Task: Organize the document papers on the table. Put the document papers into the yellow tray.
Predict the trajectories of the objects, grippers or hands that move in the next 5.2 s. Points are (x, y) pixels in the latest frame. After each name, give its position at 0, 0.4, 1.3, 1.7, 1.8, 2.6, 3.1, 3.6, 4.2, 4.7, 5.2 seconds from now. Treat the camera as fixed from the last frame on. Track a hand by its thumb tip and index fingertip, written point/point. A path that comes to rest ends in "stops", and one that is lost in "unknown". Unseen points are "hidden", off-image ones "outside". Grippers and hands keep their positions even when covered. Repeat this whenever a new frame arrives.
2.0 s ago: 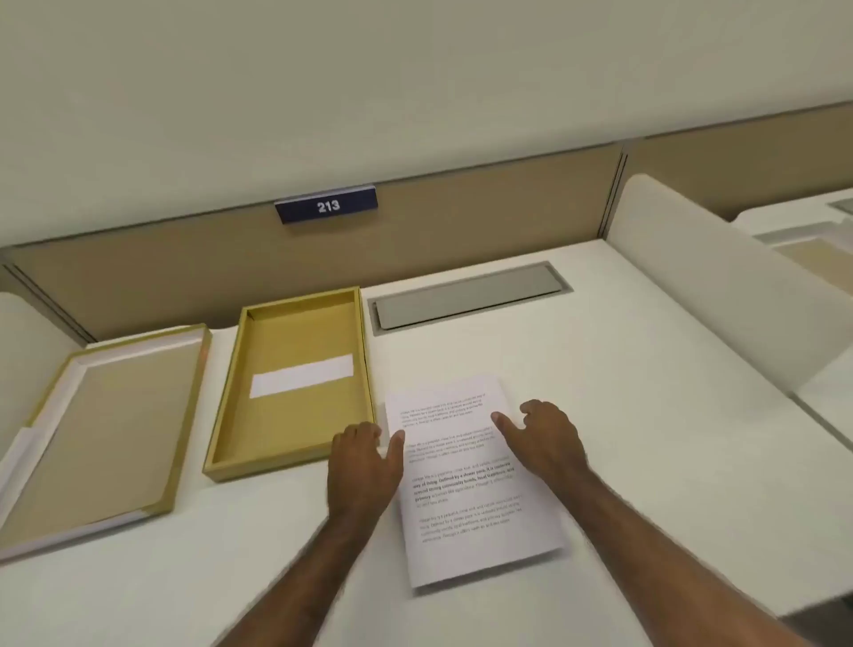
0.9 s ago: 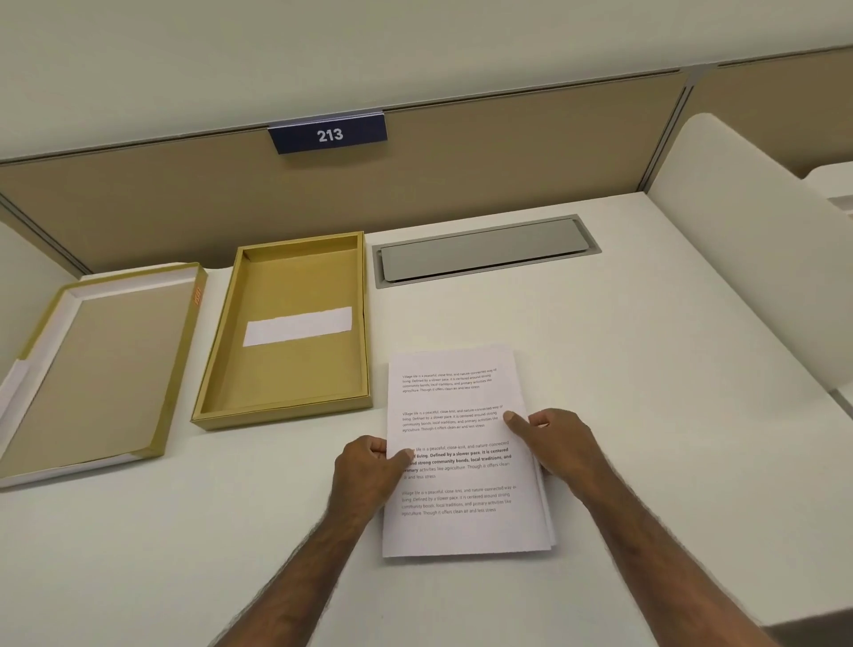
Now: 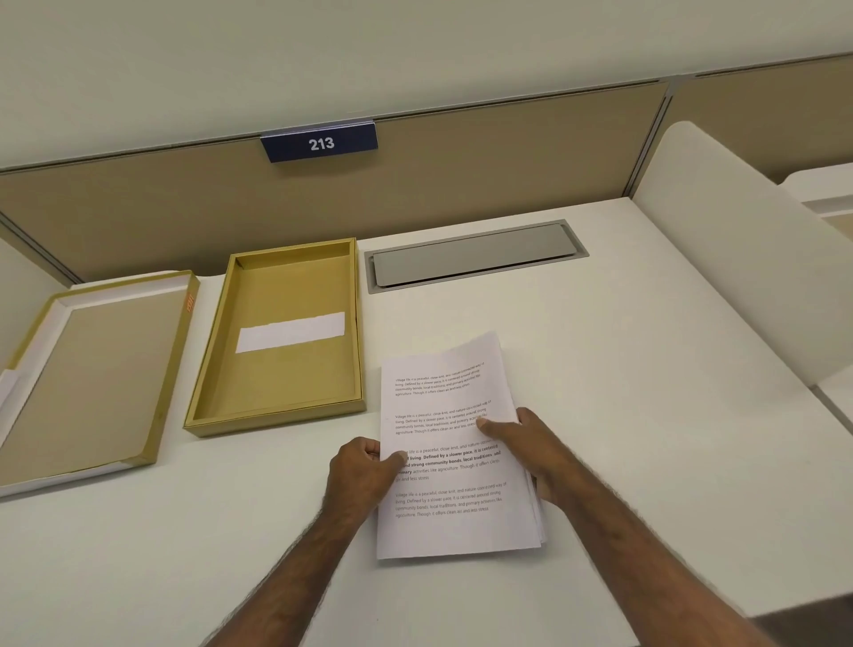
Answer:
stack of printed white papers: (453, 447) (450, 450) (454, 453) (454, 443) (447, 422) (465, 391) (465, 400) (415, 376) (266, 330) (273, 320) (264, 322)
left hand: (403, 452)/(387, 457) (401, 453)/(385, 461) (402, 454)/(384, 458) (409, 426)/(387, 437) (406, 408)/(398, 396) (420, 420)/(406, 394) (418, 456)/(406, 426) (366, 461)/(362, 426) (234, 374)/(244, 365) (244, 367)/(243, 359) (262, 366)/(229, 345)
right hand: (479, 425)/(490, 425) (480, 440)/(504, 430) (483, 443)/(488, 430) (494, 440)/(488, 411) (501, 437)/(493, 404) (511, 414)/(512, 379) (514, 441)/(507, 409) (469, 446)/(465, 417) (313, 350)/(315, 341) (311, 344)/(326, 338) (278, 354)/(313, 341)

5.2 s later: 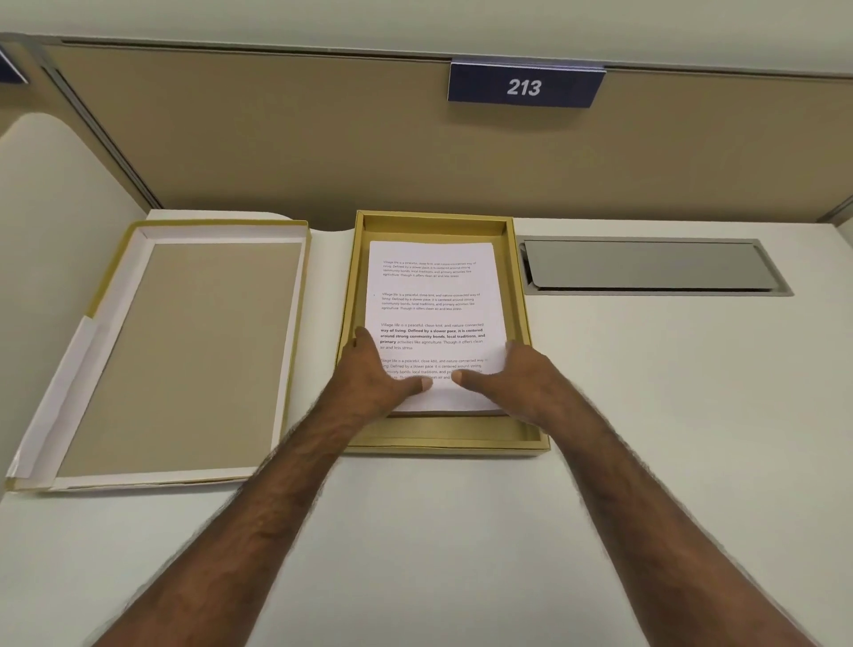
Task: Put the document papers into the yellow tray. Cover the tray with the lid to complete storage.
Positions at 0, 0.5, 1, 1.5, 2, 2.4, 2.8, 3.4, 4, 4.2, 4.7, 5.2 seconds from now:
yellow box lid with white label: (177, 347) (177, 347) (177, 347) (177, 347) (178, 342) (202, 169) (356, 188) (444, 307) (436, 314) (436, 319) (439, 322) (436, 326)
left hand: (430, 382)/(377, 338) (429, 317)/(388, 298) (429, 317)/(388, 295) (367, 344)/(329, 322) (261, 410)/(263, 420) (169, 332)/(177, 336) (147, 304)/(199, 318) (343, 353)/(358, 361) (338, 346)/(342, 360) (336, 353)/(340, 384) (336, 372)/(339, 398) (363, 357)/(350, 321)
right hand: (455, 370)/(481, 354) (452, 304)/(501, 293) (469, 299)/(500, 296) (471, 336)/(509, 315) (442, 365)/(470, 334) (409, 381)/(431, 347) (495, 350)/(450, 344) (539, 356)/(531, 360) (518, 350)/(517, 366) (522, 363)/(525, 371) (532, 394)/(533, 407) (487, 359)/(511, 315)

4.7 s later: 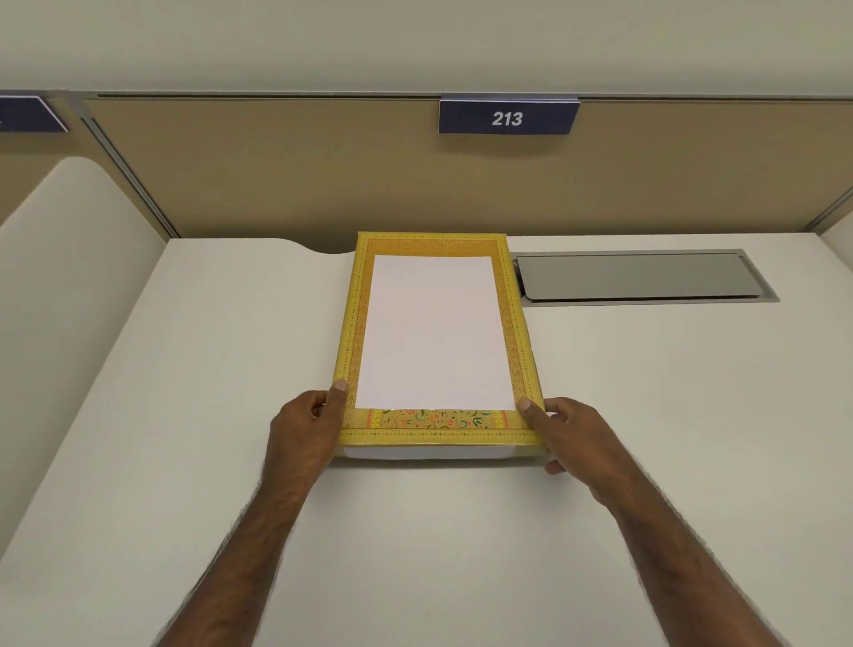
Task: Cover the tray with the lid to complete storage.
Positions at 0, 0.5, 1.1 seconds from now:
left hand: (338, 382)/(342, 408) (364, 369)/(351, 336) (394, 356)/(358, 329)
right hand: (524, 399)/(528, 413) (480, 367)/(503, 326) (477, 355)/(504, 323)

